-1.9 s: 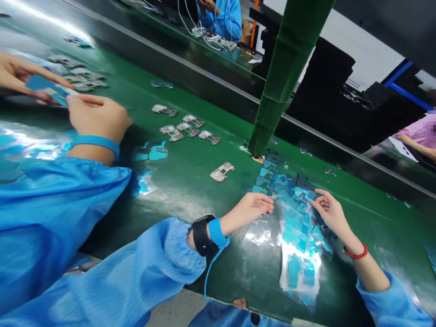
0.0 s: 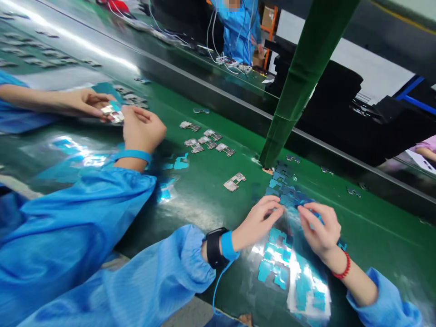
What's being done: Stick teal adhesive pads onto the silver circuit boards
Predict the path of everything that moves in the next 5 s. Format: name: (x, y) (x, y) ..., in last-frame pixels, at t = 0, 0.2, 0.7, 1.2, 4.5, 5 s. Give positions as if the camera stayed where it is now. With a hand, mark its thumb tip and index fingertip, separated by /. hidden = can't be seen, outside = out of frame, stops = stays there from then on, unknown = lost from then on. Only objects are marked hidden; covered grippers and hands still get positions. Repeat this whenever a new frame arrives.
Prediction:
silver circuit board: (234, 182) (234, 182) (234, 182) (234, 182) (269, 193) (275, 205)
left hand: (286, 212)/(286, 214) (283, 205)/(285, 213) (280, 209)/(280, 218) (279, 205)/(282, 212) (273, 201)/(271, 193) (281, 220)/(280, 207)
right hand: (303, 217)/(297, 211) (287, 221)/(277, 214) (300, 206)/(298, 207) (297, 209)/(298, 213) unknown

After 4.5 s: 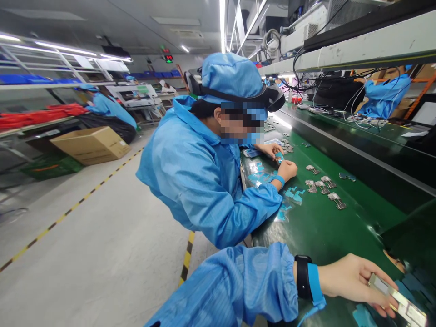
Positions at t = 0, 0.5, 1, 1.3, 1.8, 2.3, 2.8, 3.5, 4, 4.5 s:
silver circuit board: (399, 301) outside outside outside outside (398, 302) (411, 315) (411, 318) (410, 315) (406, 301)
left hand: (406, 323)/(397, 299) outside outside outside outside/(421, 326) (393, 294)/(417, 317) (393, 300)/(414, 314) (391, 304)/(411, 317) (389, 301)/(411, 314) (389, 292)/(407, 311)

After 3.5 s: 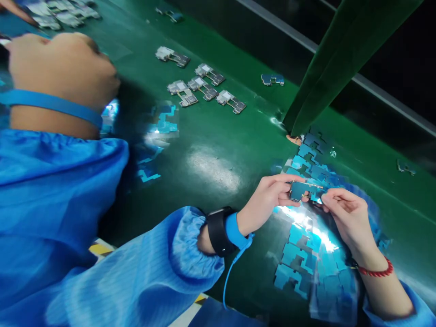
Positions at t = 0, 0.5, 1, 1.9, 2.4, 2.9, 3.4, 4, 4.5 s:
left hand: (293, 187)/(306, 182) (292, 186)/(306, 181) (292, 179)/(304, 180) (292, 187)/(305, 182) (296, 189)/(306, 179) (295, 189)/(307, 181) (294, 191)/(306, 182) (296, 192)/(306, 182) (303, 194)/(307, 182)
right hand: (322, 198)/(324, 199) (323, 198)/(324, 199) (327, 197)/(329, 195) (327, 197)/(330, 190) (327, 195)/(327, 192) (325, 197)/(325, 195) stops

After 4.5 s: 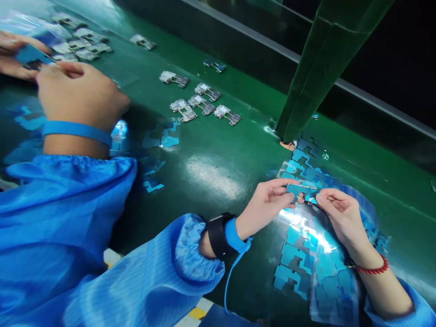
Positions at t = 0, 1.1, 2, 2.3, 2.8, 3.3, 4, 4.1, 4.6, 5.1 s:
silver circuit board: (302, 194) (302, 193) (301, 193) (302, 192) (302, 192) (303, 191) (305, 191) (305, 191) (310, 192) (312, 201)
teal adhesive pad: (302, 193) (302, 193) (301, 192) (302, 190) (302, 190) (303, 190) (305, 189) (305, 189) (310, 190) (312, 199)

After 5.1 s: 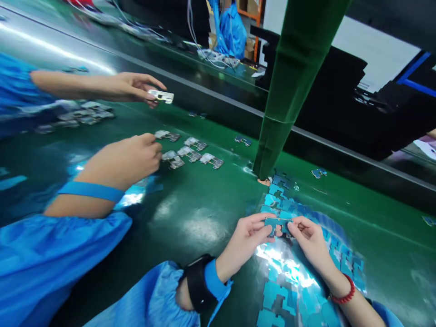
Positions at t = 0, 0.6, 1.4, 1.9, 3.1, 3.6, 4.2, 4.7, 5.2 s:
silver circuit board: (279, 227) (275, 245) (327, 189) stops
teal adhesive pad: (279, 225) (274, 242) (327, 189) stops
left hand: (279, 226)/(278, 218) (275, 215)/(278, 215) (270, 220)/(271, 219) (277, 240)/(281, 229) (291, 244)/(286, 244) unknown
right hand: (289, 226)/(290, 232) (293, 229)/(294, 227) (302, 207)/(305, 198) (308, 242)/(311, 219) (293, 238)/(288, 214) unknown

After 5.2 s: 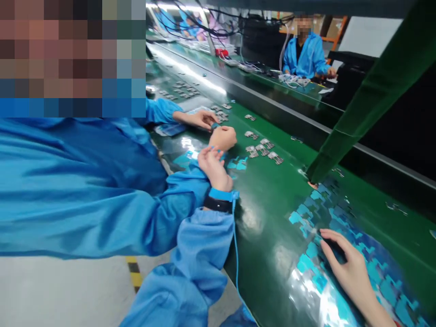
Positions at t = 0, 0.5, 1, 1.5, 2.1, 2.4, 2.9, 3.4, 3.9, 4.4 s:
teal adhesive pad: hidden hidden hidden hidden hidden (329, 234) (322, 234) (318, 231) (348, 228) (329, 241)
left hand: (228, 150)/(232, 145) (318, 214)/(319, 218) (300, 221)/(295, 226) (298, 226)/(296, 231) (303, 216)/(309, 221) (321, 232)/(318, 232) (326, 228)/(319, 234) (322, 226)/(314, 235) (318, 233)/(309, 244) (331, 239)/(323, 246)
right hand: (323, 244)/(322, 239) (330, 235)/(325, 213) (338, 238)/(327, 211) (338, 239)/(328, 212) (319, 248)/(321, 223) (328, 240)/(322, 228) (324, 244)/(320, 227) (320, 238)/(317, 230) (350, 232)/(348, 234) (329, 245)/(325, 230)

